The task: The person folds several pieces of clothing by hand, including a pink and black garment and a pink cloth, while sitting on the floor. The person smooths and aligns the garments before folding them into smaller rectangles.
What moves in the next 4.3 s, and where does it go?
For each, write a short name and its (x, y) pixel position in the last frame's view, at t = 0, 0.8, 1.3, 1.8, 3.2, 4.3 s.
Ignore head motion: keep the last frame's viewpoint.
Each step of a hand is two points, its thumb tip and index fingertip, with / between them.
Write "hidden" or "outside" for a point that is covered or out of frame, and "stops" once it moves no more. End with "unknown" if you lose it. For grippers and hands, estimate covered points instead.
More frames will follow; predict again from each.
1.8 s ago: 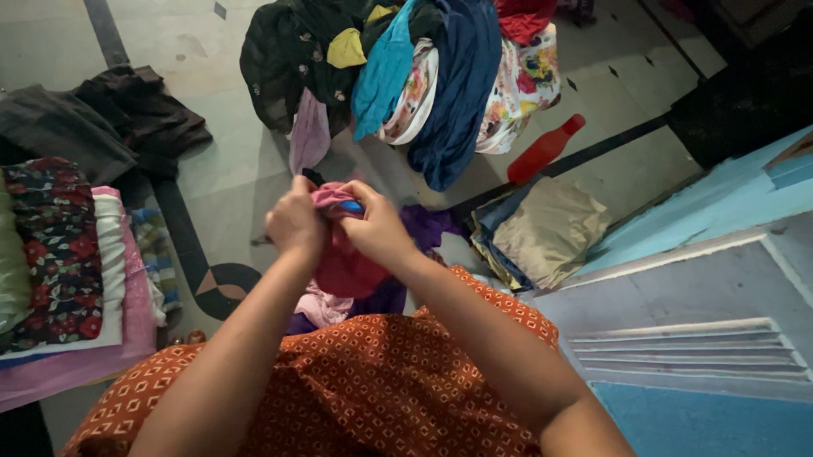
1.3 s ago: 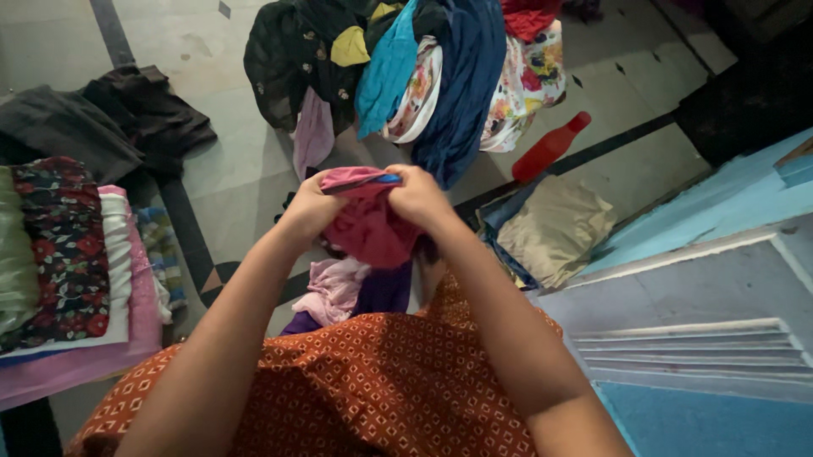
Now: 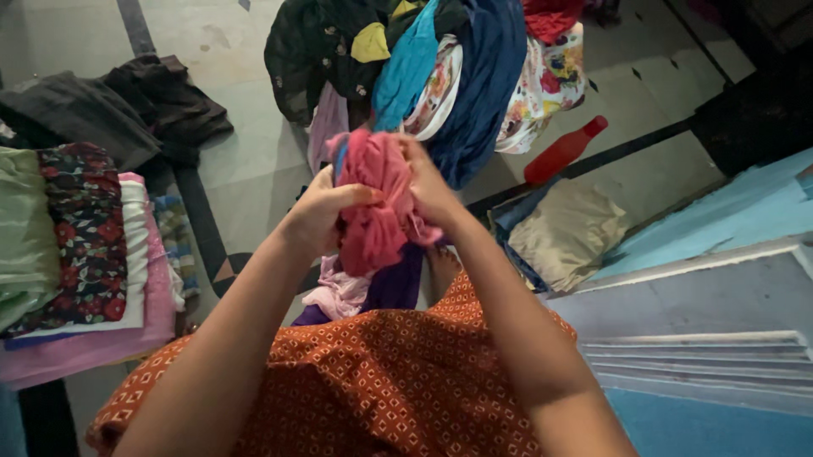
pink and black shirt with blue collar: (375, 201) (393, 183) (373, 188) (372, 192) (387, 230) (330, 174)
left hand: (377, 191)/(385, 179) (327, 188)/(338, 157) (244, 174)/(246, 165) (308, 186)/(318, 150) (376, 211)/(380, 213) (315, 134)/(323, 122)
right hand: (381, 178)/(381, 139) (490, 126)/(483, 117) (536, 124)/(529, 118) (444, 152)/(448, 133) (391, 160)/(401, 134) (365, 182)/(365, 166)

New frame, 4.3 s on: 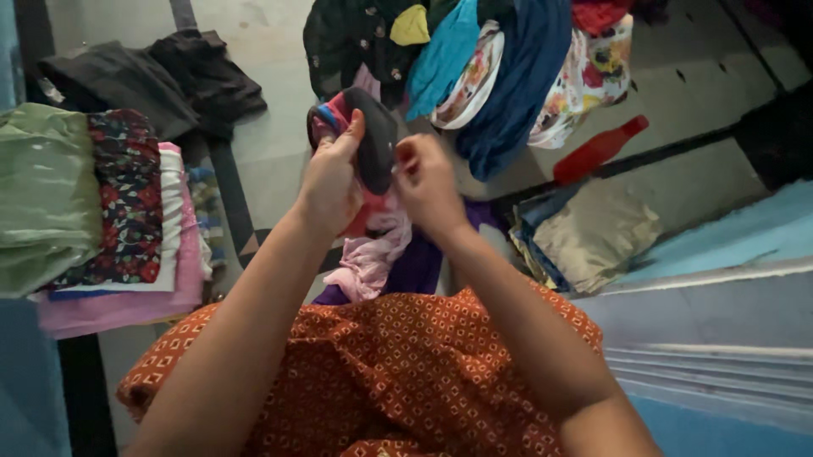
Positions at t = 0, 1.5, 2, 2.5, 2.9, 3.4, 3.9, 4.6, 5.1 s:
pink and black shirt with blue collar: (366, 159) (391, 192) (376, 204) (386, 190) (405, 204) (418, 194) (365, 200) (395, 190) (377, 218)
left hand: (356, 117)/(364, 105) (343, 157)/(352, 174) (388, 164)/(391, 157) (390, 153)/(374, 126) (399, 199)/(393, 186) (396, 204)/(382, 205) (380, 154)/(365, 115) (353, 131)/(359, 141) (387, 161)/(372, 153)
right hand: (400, 169)/(401, 154) (488, 116)/(511, 104) (405, 173)/(404, 148) (399, 171)/(385, 146) (437, 142)/(429, 131) (459, 140)/(455, 112) (421, 149)/(418, 148) (443, 132)/(458, 128) (396, 166)/(398, 147)

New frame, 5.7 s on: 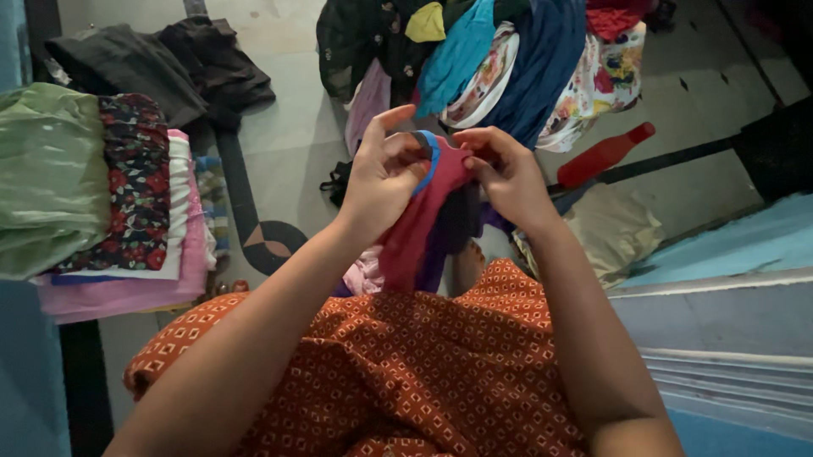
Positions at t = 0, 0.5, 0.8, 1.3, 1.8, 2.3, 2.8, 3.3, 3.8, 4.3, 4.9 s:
pink and black shirt with blue collar: (426, 209) (427, 195) (420, 218) (421, 219) (433, 208) (440, 193) (447, 198) (456, 188) (459, 187) (438, 195) (422, 218)
left hand: (424, 168)/(412, 111) (416, 155)/(406, 113) (417, 152)/(403, 114) (401, 166)/(398, 153) (368, 154)/(385, 139) (391, 140)/(392, 146) (401, 167)/(412, 164) (410, 169)/(411, 162) (418, 163)/(420, 165) (399, 137)/(389, 134) (407, 132)/(386, 138)
right hand: (468, 162)/(457, 141) (448, 165)/(443, 140) (441, 159)/(431, 136) (471, 158)/(450, 141) (504, 147)/(489, 127) (524, 126)/(519, 117) (535, 123)/(528, 115) (543, 129)/(532, 116) (545, 114)/(535, 110) (523, 131)/(520, 124) (468, 137)/(475, 144)

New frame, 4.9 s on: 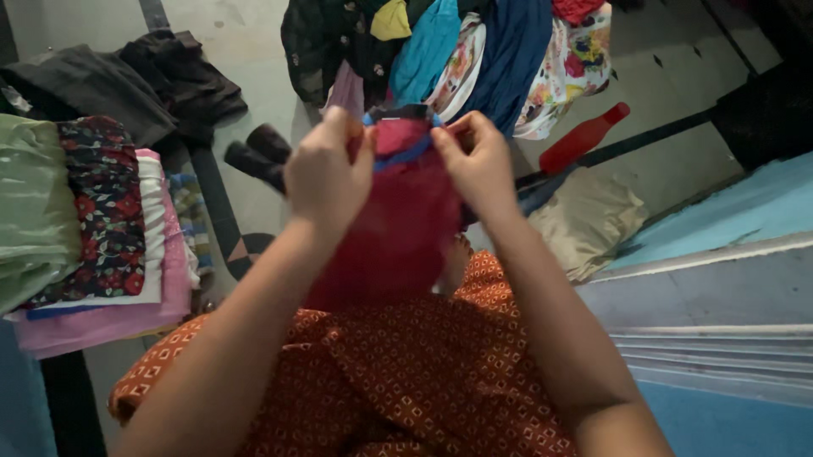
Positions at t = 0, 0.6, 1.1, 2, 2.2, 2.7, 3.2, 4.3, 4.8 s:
pink and black shirt with blue collar: (396, 216) (395, 173) (391, 204) (399, 215) (409, 223) (425, 192) (438, 172) (437, 165) (446, 185)
left hand: (372, 132)/(352, 140) (383, 146)/(378, 152) (383, 155)/(376, 161) (396, 166)/(401, 155) (401, 181)/(402, 159) (371, 222)/(365, 214) (394, 179)/(406, 195) (369, 157)/(373, 129) (388, 192)/(369, 158)
right hand: (436, 132)/(443, 139) (402, 156)/(405, 152) (395, 161)/(396, 158) (412, 166)/(406, 130) (430, 180)/(417, 155) (494, 161)/(463, 141) (500, 143)/(488, 115) (517, 125)/(510, 103) (506, 131)/(503, 110)

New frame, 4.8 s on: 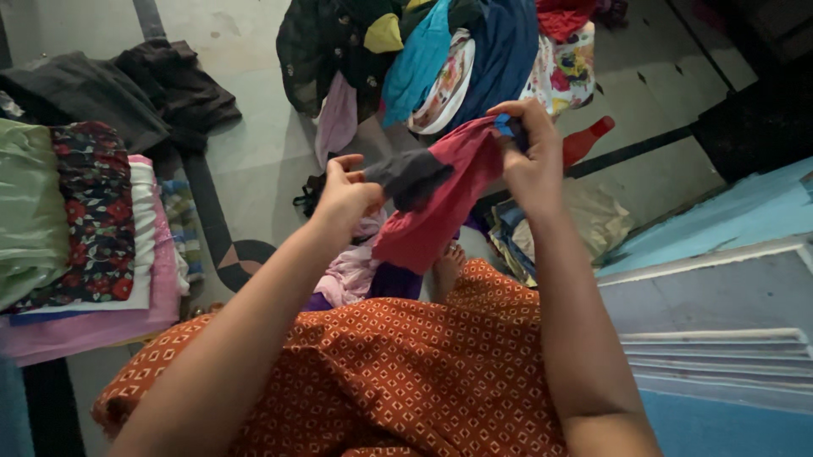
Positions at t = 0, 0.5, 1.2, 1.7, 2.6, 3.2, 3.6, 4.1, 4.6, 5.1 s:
pink and black shirt with blue collar: (438, 188) (444, 177) (445, 182) (458, 195) (462, 165) (449, 167) (446, 162) (455, 167) (447, 176) (442, 183)
left hand: (379, 195)/(360, 160) (381, 171)/(373, 164) (392, 197)/(380, 189) (456, 251)/(453, 246) (422, 207)/(408, 201) (362, 132)/(363, 152) (372, 141)/(351, 107) (365, 152)/(370, 131) (424, 196)/(395, 159) (414, 193)/(408, 178)
right hand: (498, 136)/(496, 115) (502, 126)/(506, 110) (508, 131)/(504, 110) (531, 146)/(531, 123) (530, 120)/(534, 99) (533, 116)/(534, 98) (531, 115)/(529, 96) (524, 119)/(515, 99) (507, 123)/(496, 103) (486, 133)/(473, 117)

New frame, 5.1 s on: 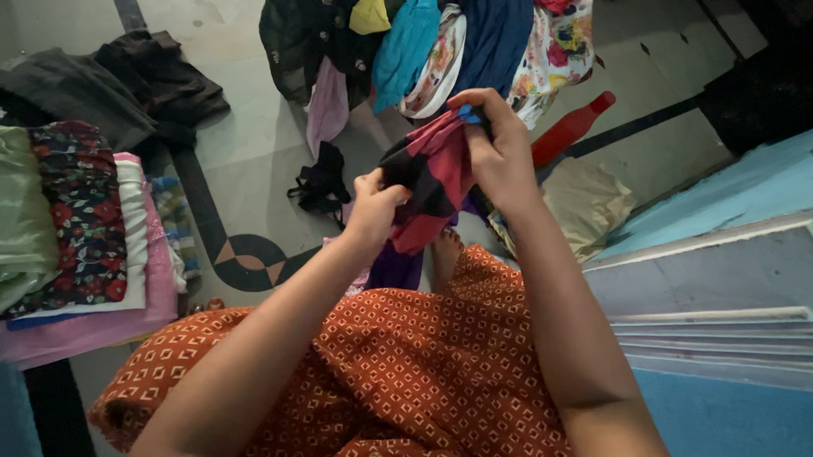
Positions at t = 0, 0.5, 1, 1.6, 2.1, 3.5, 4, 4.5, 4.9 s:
pink and black shirt with blue collar: (432, 175) (429, 177) (432, 165) (445, 166) (442, 169) (456, 166) (449, 181) (440, 215) (428, 203)
left hand: (406, 187)/(399, 171) (410, 190)/(391, 180) (390, 172)/(386, 149) (399, 185)/(390, 162) (411, 192)/(400, 180) (430, 221)/(427, 219) (430, 205)/(402, 164) (414, 227)/(412, 202) (376, 222)/(374, 199)
right hand: (472, 122)/(457, 106) (470, 133)/(453, 113) (502, 122)/(488, 99) (516, 114)/(501, 93) (499, 118)/(488, 101) (510, 122)/(496, 106) (487, 153)/(462, 131) (460, 165)/(446, 147) (474, 158)/(466, 144)

